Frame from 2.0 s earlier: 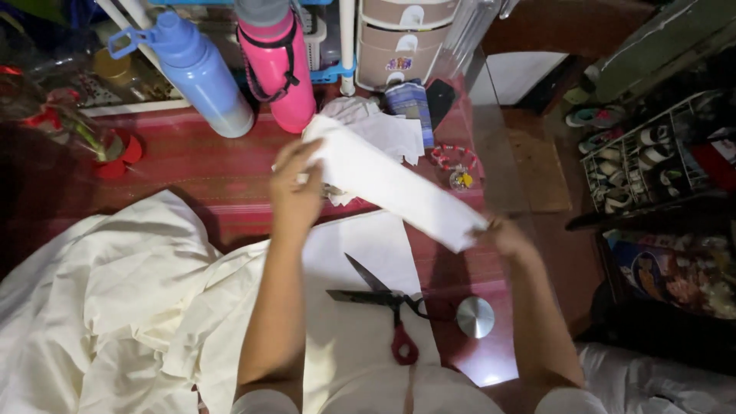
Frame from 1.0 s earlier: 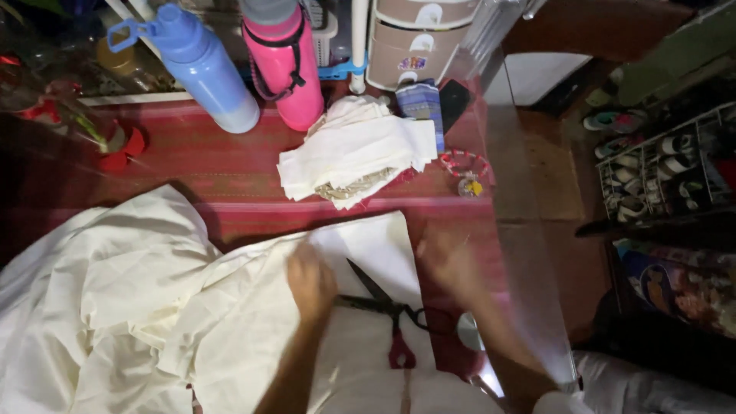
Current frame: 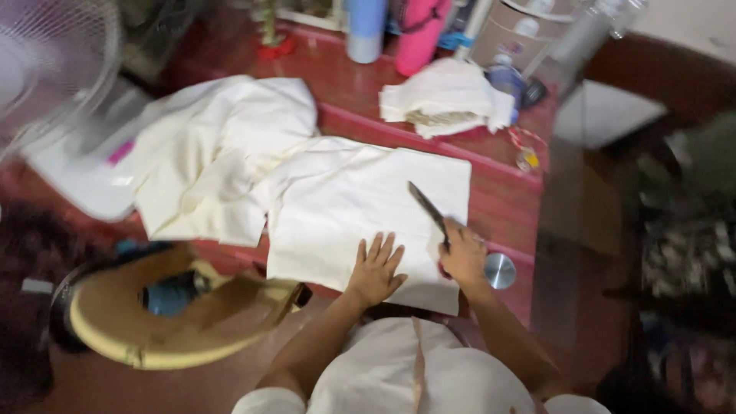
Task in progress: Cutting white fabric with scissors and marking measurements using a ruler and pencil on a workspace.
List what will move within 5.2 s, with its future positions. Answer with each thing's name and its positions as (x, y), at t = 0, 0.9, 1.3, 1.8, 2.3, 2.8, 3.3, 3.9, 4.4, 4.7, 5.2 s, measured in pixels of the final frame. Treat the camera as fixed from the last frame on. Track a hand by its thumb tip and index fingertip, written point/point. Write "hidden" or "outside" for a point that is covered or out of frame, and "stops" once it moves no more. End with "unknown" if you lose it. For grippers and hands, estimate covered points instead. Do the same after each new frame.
scissors with red and black handles: (443, 225) (541, 221) (544, 232) stops
large white fabric: (301, 195) (354, 207) (349, 202) (326, 186) (349, 184) (364, 179) (376, 172) (371, 174) (374, 167) stops
left hand: (407, 277)/(403, 247) (476, 299)/(469, 269) (437, 256)/(436, 236) (363, 191)/(346, 177) (480, 197)/(483, 184) (495, 184)/(492, 177) (496, 183)/(496, 176) (491, 178)/(494, 172) (496, 176)/(497, 176) (501, 175)/(508, 169) (499, 177)/(505, 172)
right hand: (438, 244)/(444, 218) (522, 242)/(533, 217) (462, 244)/(474, 217) (442, 236)/(455, 210) (440, 233)/(456, 208) (493, 196)/(498, 195) (524, 165)/(526, 163) (540, 172)/(544, 177) (499, 199)/(504, 198) (497, 198)/(502, 197) (494, 197)/(497, 197)

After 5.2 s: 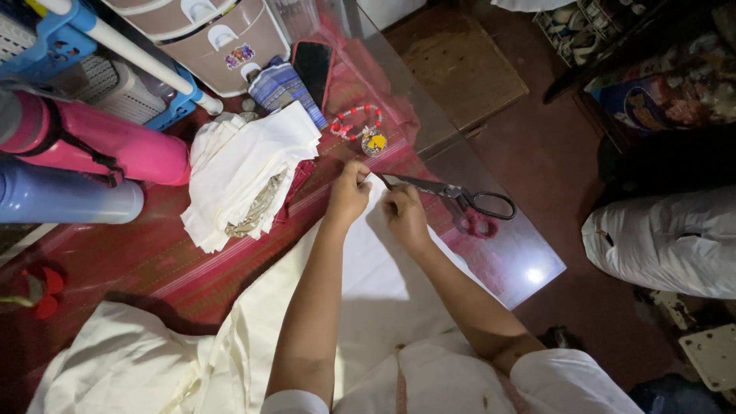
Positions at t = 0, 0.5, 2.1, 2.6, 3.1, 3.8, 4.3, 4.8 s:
large white fabric: (255, 328) (254, 329) (258, 353) stops
tan measuring tape: (401, 389) (401, 389) outside (542, 371) (694, 261) (390, 236) (371, 225) (508, 236)
left hand: (368, 183)/(368, 172) (373, 187)/(367, 172) outside unknown
right hand: (383, 204)/(386, 201) (380, 198)/(384, 195) (562, 352)/(551, 347) unknown

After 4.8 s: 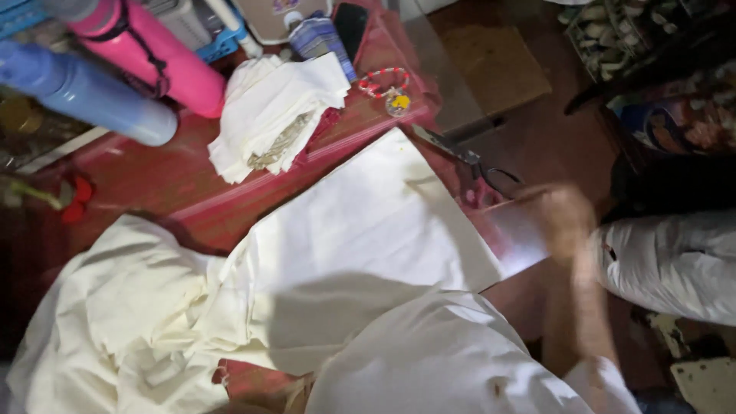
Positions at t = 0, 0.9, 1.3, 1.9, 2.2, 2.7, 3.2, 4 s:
tan measuring tape: (506, 204) (371, 308) (369, 239) (389, 186) (393, 170) (404, 163) (402, 164) (395, 170)
left hand: (251, 220)/(249, 208) (379, 273)/(382, 271) (344, 273)/(348, 271) (395, 188)/(388, 180) (390, 175)/(392, 174) (398, 163)/(395, 167) (392, 175)/(394, 169) (382, 183)/(389, 178)
right hand: (550, 228)/(545, 208) (439, 247)/(409, 260) (401, 189)/(400, 194) (383, 196)/(388, 196) (395, 205)/(393, 196) (416, 184)/(414, 162) stops

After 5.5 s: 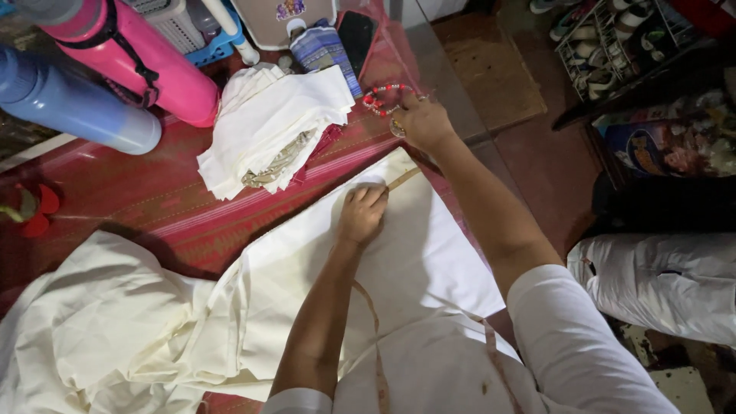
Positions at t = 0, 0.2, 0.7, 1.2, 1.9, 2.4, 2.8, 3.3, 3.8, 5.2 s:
tan measuring tape: (397, 183) (397, 183) (396, 184) (393, 189) (387, 195) stops
left hand: (382, 203)/(389, 192) (383, 201)/(390, 193) (381, 201)/(389, 195) (382, 205)/(388, 198) (383, 203)/(389, 197) (381, 207)/(387, 201) (381, 207)/(386, 203) (380, 208)/(385, 204) (381, 208)/(385, 205) (394, 214)/(390, 201)
right hand: (403, 122)/(396, 117) (403, 124)/(397, 118) (418, 145)/(413, 145) (401, 206)/(401, 202) (395, 186)/(393, 181) (394, 184)/(387, 183) (391, 188)/(385, 187) (388, 187)/(387, 186) (388, 187)/(391, 190) (395, 193)/(394, 193)

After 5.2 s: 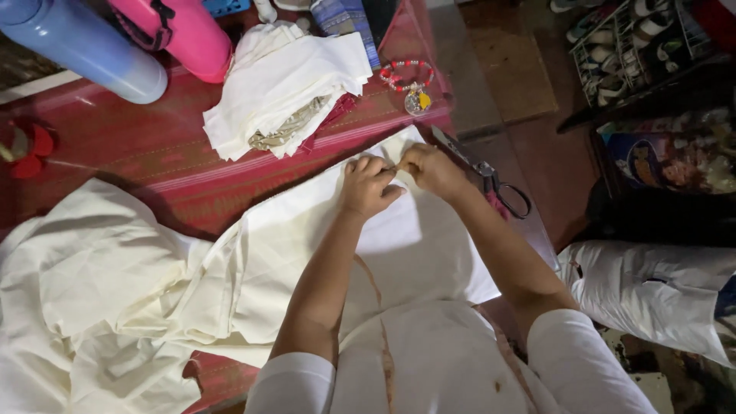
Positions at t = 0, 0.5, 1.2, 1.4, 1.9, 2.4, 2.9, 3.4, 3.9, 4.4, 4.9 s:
tan measuring tape: (394, 169) (395, 170) (403, 162) (404, 160) (424, 198) (438, 218) (435, 217) (437, 217) (421, 225) stops
left hand: (399, 185)/(396, 172) (400, 190)/(394, 173) (393, 187)/(393, 171) (385, 180)/(394, 172) (401, 217)/(413, 210) (418, 234)/(429, 228) (414, 234)/(427, 226) (412, 234)/(426, 227) (412, 233)/(425, 229) (411, 234)/(417, 234) (412, 233)/(418, 233)
right hand: (402, 165)/(401, 165) (403, 174)/(404, 174) (434, 180)/(438, 177) (443, 248)/(444, 240) (448, 270)/(449, 265) (439, 240)/(443, 237) (442, 232)/(445, 231) (441, 222)/(443, 219) (423, 217)/(421, 213) (417, 220)/(420, 212) (411, 206)/(415, 200)

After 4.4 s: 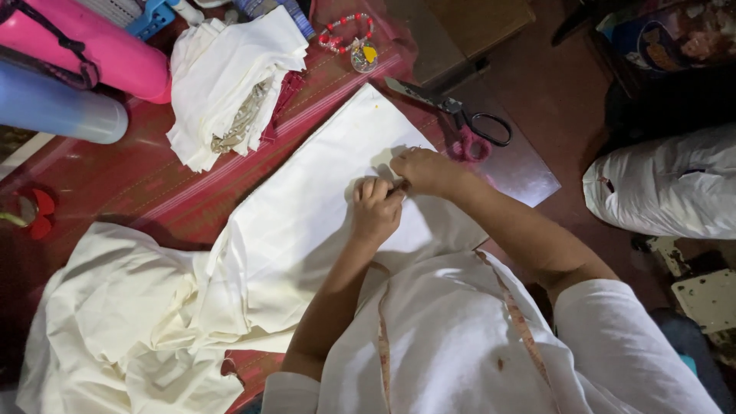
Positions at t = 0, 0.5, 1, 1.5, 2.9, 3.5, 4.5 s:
tan measuring tape: (399, 187) (400, 187) (403, 185) (403, 188) (446, 208) (446, 213) (406, 225)
left hand: (397, 198)/(402, 196) (397, 197)/(403, 196) (396, 198)/(402, 193) (397, 200)/(396, 203) (426, 227)/(439, 219) (437, 237)/(448, 232) (356, 170)/(330, 146)
right hand: (403, 183)/(404, 175) (392, 171)/(393, 163) (416, 185)/(416, 183) (412, 185)/(413, 186) (454, 266)/(457, 256) (445, 286)/(451, 274) (438, 257)/(434, 249)

